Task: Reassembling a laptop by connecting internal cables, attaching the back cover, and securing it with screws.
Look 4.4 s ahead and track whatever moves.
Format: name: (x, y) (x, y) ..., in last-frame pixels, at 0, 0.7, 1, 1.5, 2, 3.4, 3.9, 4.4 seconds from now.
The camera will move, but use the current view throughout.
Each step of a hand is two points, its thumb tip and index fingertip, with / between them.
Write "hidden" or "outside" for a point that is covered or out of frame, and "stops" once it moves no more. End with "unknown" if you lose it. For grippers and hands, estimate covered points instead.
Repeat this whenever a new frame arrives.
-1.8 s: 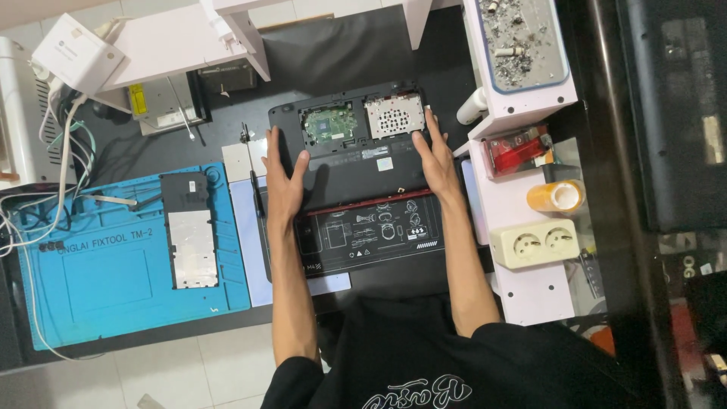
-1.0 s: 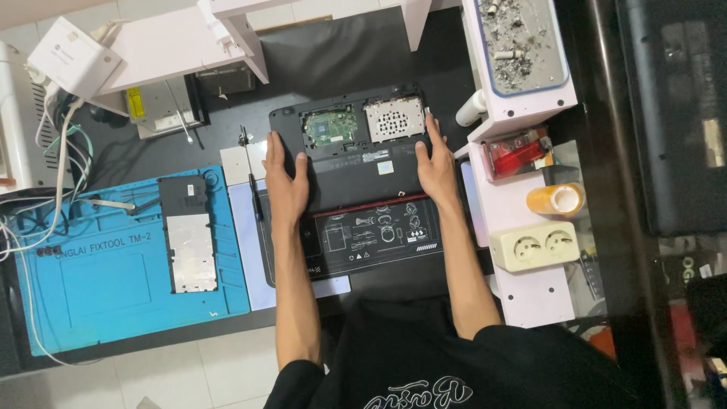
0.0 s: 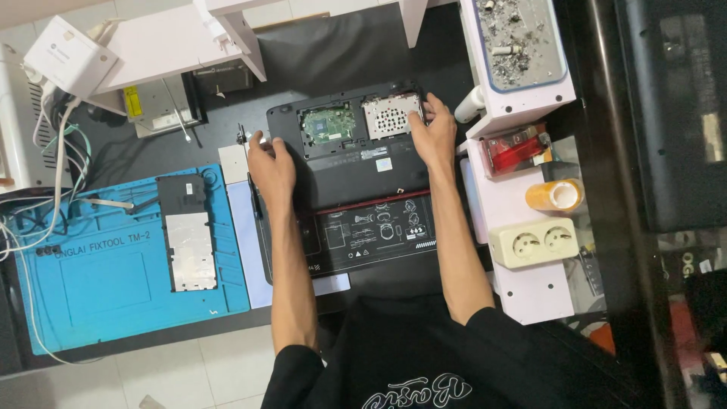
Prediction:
black laptop with red trim: (350, 150) (347, 150) (349, 157) (350, 168) (341, 166) (336, 173) stops
left hand: (275, 140)/(258, 132) (262, 136)/(258, 130) (249, 144)/(257, 140) (239, 157)/(248, 149) (224, 170)/(240, 163) (226, 182)/(238, 162) (224, 187)/(236, 170) (222, 184)/(246, 168)
right hand: (414, 113)/(431, 92) (431, 90)/(425, 92) (448, 86)/(435, 85) (454, 101)/(437, 118) (451, 122)/(426, 131) (437, 138)/(423, 140) (429, 142)/(416, 135) (431, 144)/(418, 135)

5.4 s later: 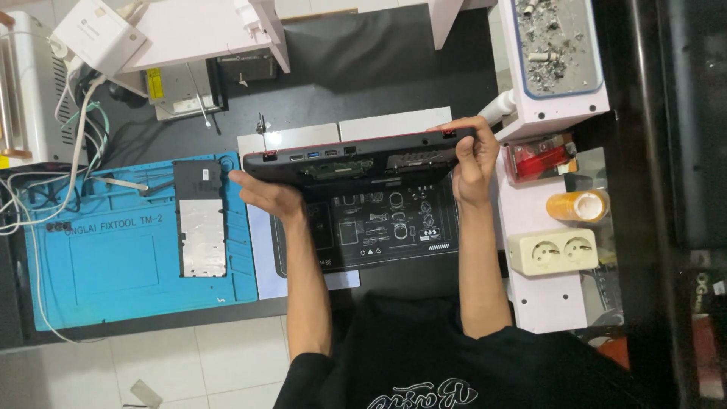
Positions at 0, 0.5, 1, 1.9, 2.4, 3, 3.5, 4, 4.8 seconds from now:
black laptop with red trim: (360, 162) (363, 162) (364, 160) (362, 161) (365, 162) (345, 152) (361, 136) (371, 153) (373, 155)
left hand: (235, 175)/(271, 186) (234, 173)/(272, 182) (292, 117)/(285, 147) (427, 135)/(384, 137) (449, 147)/(414, 130) (417, 135)/(379, 117) (316, 125)/(280, 120) (294, 165)/(295, 144) (255, 153)/(288, 133)
right hand: (463, 140)/(448, 133) (464, 139)/(449, 131) (464, 140)/(448, 130) (464, 130)/(449, 123) (466, 134)/(448, 125) (438, 132)/(433, 120) (471, 117)/(451, 102) (471, 125)/(453, 106) (472, 123)/(455, 106)

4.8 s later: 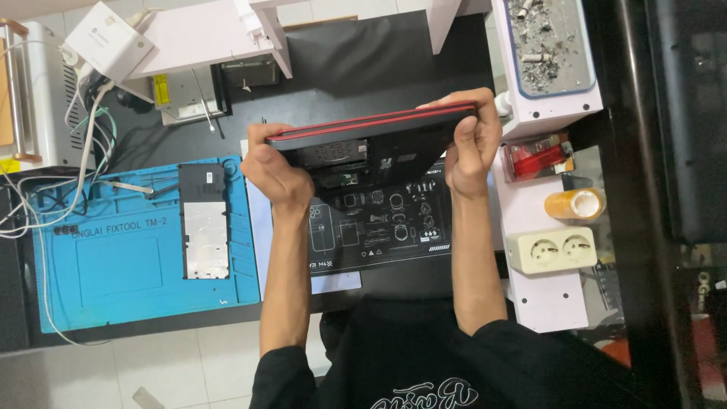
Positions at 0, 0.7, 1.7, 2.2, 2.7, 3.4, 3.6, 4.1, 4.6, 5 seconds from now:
black laptop with red trim: (370, 151) (370, 149) (373, 147) (361, 151) (348, 141) (362, 158) stops
left hand: (256, 148)/(288, 131) (349, 100)/(323, 125) (454, 130)/(406, 117) (472, 140)/(435, 113) (340, 118)/(303, 105) (245, 157)/(273, 157) (236, 162)/(273, 162) (240, 154)/(268, 159) (335, 122)/(318, 147) (373, 120)/(350, 144)
right hand: (465, 120)/(449, 104) (465, 115)/(448, 103) (459, 133)/(449, 117) (431, 149)/(431, 152) (411, 144)/(421, 126) (450, 133)/(459, 116) stops

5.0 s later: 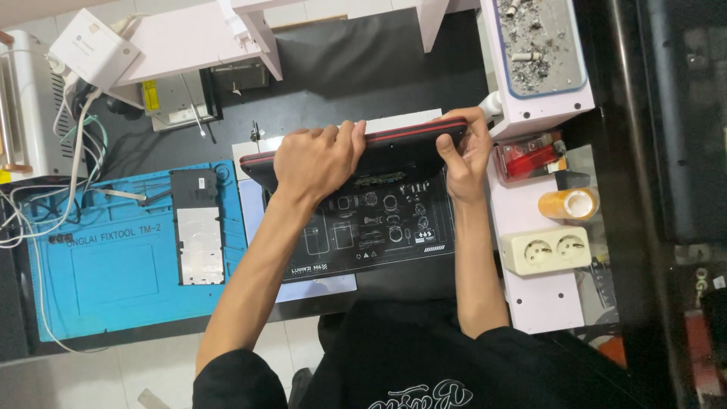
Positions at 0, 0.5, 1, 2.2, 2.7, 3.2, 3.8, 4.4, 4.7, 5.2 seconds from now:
black laptop with red trim: (356, 160) (355, 159) (351, 164) (357, 138) (353, 157) (358, 159) (356, 153) (364, 155) (362, 152) (366, 163)
left hand: (363, 126)/(341, 149) (396, 114)/(377, 141) (430, 114)/(405, 136) (331, 136)/(292, 121) (269, 162)/(276, 136) (246, 128)/(278, 145) (356, 102)/(329, 140) (249, 135)/(275, 141) (246, 156)/(286, 151) (261, 171)/(298, 173)
right hand: (439, 138)/(447, 122) (437, 134)/(447, 120) (435, 135)/(445, 121) (438, 136)/(434, 117) (428, 134)/(426, 109) (430, 135)/(428, 112) (427, 134)/(425, 111) (463, 140)/(433, 121) (459, 151)/(440, 131) (465, 168)/(441, 144)

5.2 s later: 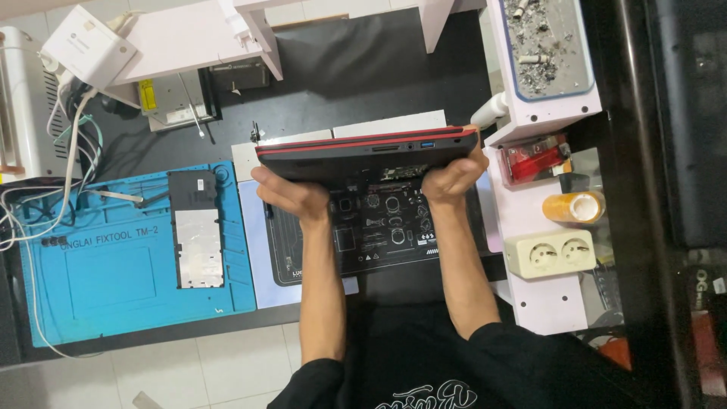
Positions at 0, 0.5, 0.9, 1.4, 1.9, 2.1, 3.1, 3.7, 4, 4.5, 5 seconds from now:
black laptop with red trim: (368, 162) (368, 164) (370, 165) (368, 162) (368, 162) (370, 155) (363, 132) (323, 164) (337, 154) (367, 181) (360, 165)
left hand: (261, 171)/(299, 173) (288, 175)/(285, 171) (272, 182)/(305, 175) (271, 179)/(304, 180) (279, 183)/(314, 178) (283, 179)/(315, 180) (286, 177)/(315, 176) (266, 170)/(264, 158) (281, 198)/(266, 183) (289, 204)/(300, 212) (284, 194)/(296, 202)
right hand: (469, 168)/(443, 143) (463, 172)/(438, 154) (460, 173)/(435, 164) (457, 172)/(431, 153) (451, 172)/(428, 157) (442, 172)/(427, 170) (433, 154)/(428, 144) (387, 141)/(378, 154) (419, 139)/(413, 129) (436, 144)/(428, 133) (412, 173)/(428, 128)

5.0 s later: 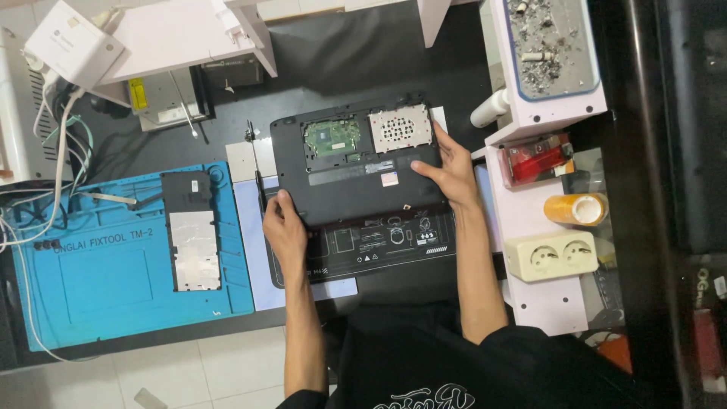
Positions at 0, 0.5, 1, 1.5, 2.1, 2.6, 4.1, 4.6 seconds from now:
black laptop with red trim: (359, 160) (357, 142) (357, 134) stops
left hand: (281, 191)/(294, 198) (290, 174)/(279, 176) (298, 168)/(282, 169) (300, 156)/(283, 159) (298, 157)/(284, 160) (294, 158)/(282, 154) (161, 260)/(157, 235) (178, 291)/(173, 286)
right hand: (412, 168)/(429, 120) (410, 142)/(436, 106) (410, 135)/(433, 99) (412, 137)/(436, 105) (416, 139)/(431, 111) (421, 140)/(430, 118) (211, 165)/(203, 155) (183, 155)/(196, 149)

